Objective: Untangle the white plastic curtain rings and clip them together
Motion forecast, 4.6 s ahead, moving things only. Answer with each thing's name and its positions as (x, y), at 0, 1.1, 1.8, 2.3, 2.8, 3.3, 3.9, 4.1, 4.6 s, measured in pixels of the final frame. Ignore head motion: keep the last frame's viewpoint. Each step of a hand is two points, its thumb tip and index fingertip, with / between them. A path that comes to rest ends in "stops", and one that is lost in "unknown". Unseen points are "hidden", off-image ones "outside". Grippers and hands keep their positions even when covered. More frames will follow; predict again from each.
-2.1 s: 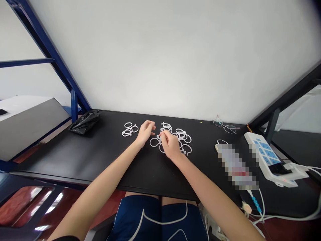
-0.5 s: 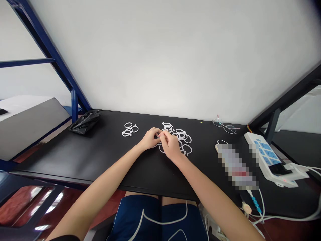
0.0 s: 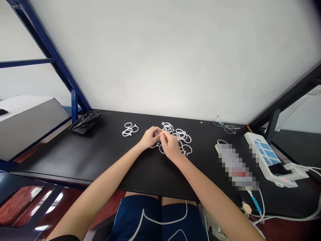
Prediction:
left hand: (161, 134)/(162, 133) (160, 132)/(162, 132) (159, 129)/(161, 131) (157, 130)/(158, 133) (156, 127)/(156, 132) (157, 130)/(153, 135) (158, 130)/(155, 136) (160, 127)/(160, 135) (160, 126)/(160, 135)
right hand: (162, 134)/(160, 140) (162, 134)/(160, 140) (161, 134)/(160, 140) (162, 134)/(159, 140) (162, 134)/(159, 140) (158, 134)/(160, 133) (160, 133)/(160, 136) stops

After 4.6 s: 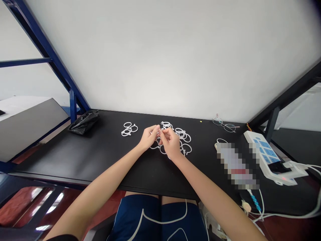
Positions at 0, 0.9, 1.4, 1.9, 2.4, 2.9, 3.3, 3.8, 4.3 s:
white plastic curtain ring: (159, 133) (159, 133) (159, 132) (159, 133) (160, 133) (160, 133) (160, 132) (160, 131) (150, 128)
left hand: (159, 125)/(160, 134) (160, 127)/(159, 134) (160, 127)/(155, 138) (160, 126)/(155, 139) (161, 128)/(154, 140) (162, 128)/(155, 139) (162, 126)/(157, 140) (163, 127)/(159, 137) (154, 121)/(151, 125)

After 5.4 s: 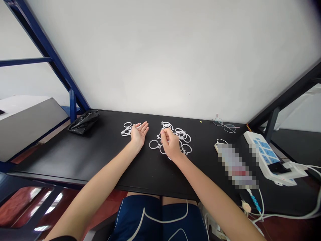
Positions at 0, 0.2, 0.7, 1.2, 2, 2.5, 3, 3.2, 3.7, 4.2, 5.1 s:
white plastic curtain ring: (138, 126) (136, 126) (138, 126) (141, 125) (142, 120) (139, 124) stops
white plastic curtain ring: (153, 144) (153, 144) (153, 144) (153, 144) (153, 144) (153, 144) (153, 144) (154, 144) (152, 144) (158, 134) (153, 131)
left hand: (135, 125)/(139, 125) (136, 125)/(139, 125) (137, 123)/(140, 125) (140, 122)/(143, 123) (143, 120)/(147, 123) (140, 121)/(140, 118) (152, 124)/(152, 123) (151, 123)/(151, 123) (151, 126)/(151, 124) (158, 125)/(162, 129) (149, 121)/(156, 131)
right hand: (162, 132)/(162, 137) (162, 132)/(161, 137) (161, 133)/(161, 137) (161, 133)/(160, 137) (161, 133)/(160, 137) (161, 133)/(160, 137) (157, 136)/(157, 139) (150, 149)/(151, 148) (151, 148)/(152, 151) (157, 136)/(156, 139) (156, 136)/(154, 135)

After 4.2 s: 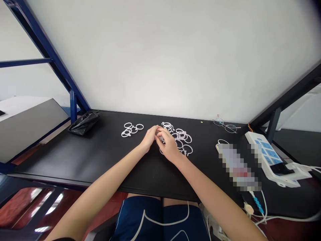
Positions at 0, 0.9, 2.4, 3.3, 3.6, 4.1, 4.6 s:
white plastic curtain ring: (159, 135) (154, 132) (152, 133) stops
left hand: (158, 126)/(162, 130) (149, 122)/(156, 132) (147, 122)/(154, 134) (147, 125)/(154, 135) (147, 125)/(154, 134) (147, 125)/(154, 135) (150, 128)/(154, 135)

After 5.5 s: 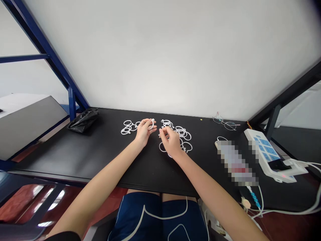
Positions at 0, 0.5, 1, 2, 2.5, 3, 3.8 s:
white plastic curtain ring: (150, 125) (145, 124) (141, 125) (138, 123) (136, 122) (142, 121) (142, 120)
left hand: (153, 119)/(150, 121) (151, 122)/(145, 120) (137, 119)/(141, 122) (141, 123)/(143, 123) (140, 122)/(138, 121) (147, 123)/(143, 117) (164, 141)/(168, 138)
right hand: (161, 130)/(160, 135) (161, 131)/(160, 132) (161, 131)/(160, 133) (161, 132)/(160, 133) (161, 132)/(159, 132) (162, 131)/(160, 132) (168, 131)/(163, 131)

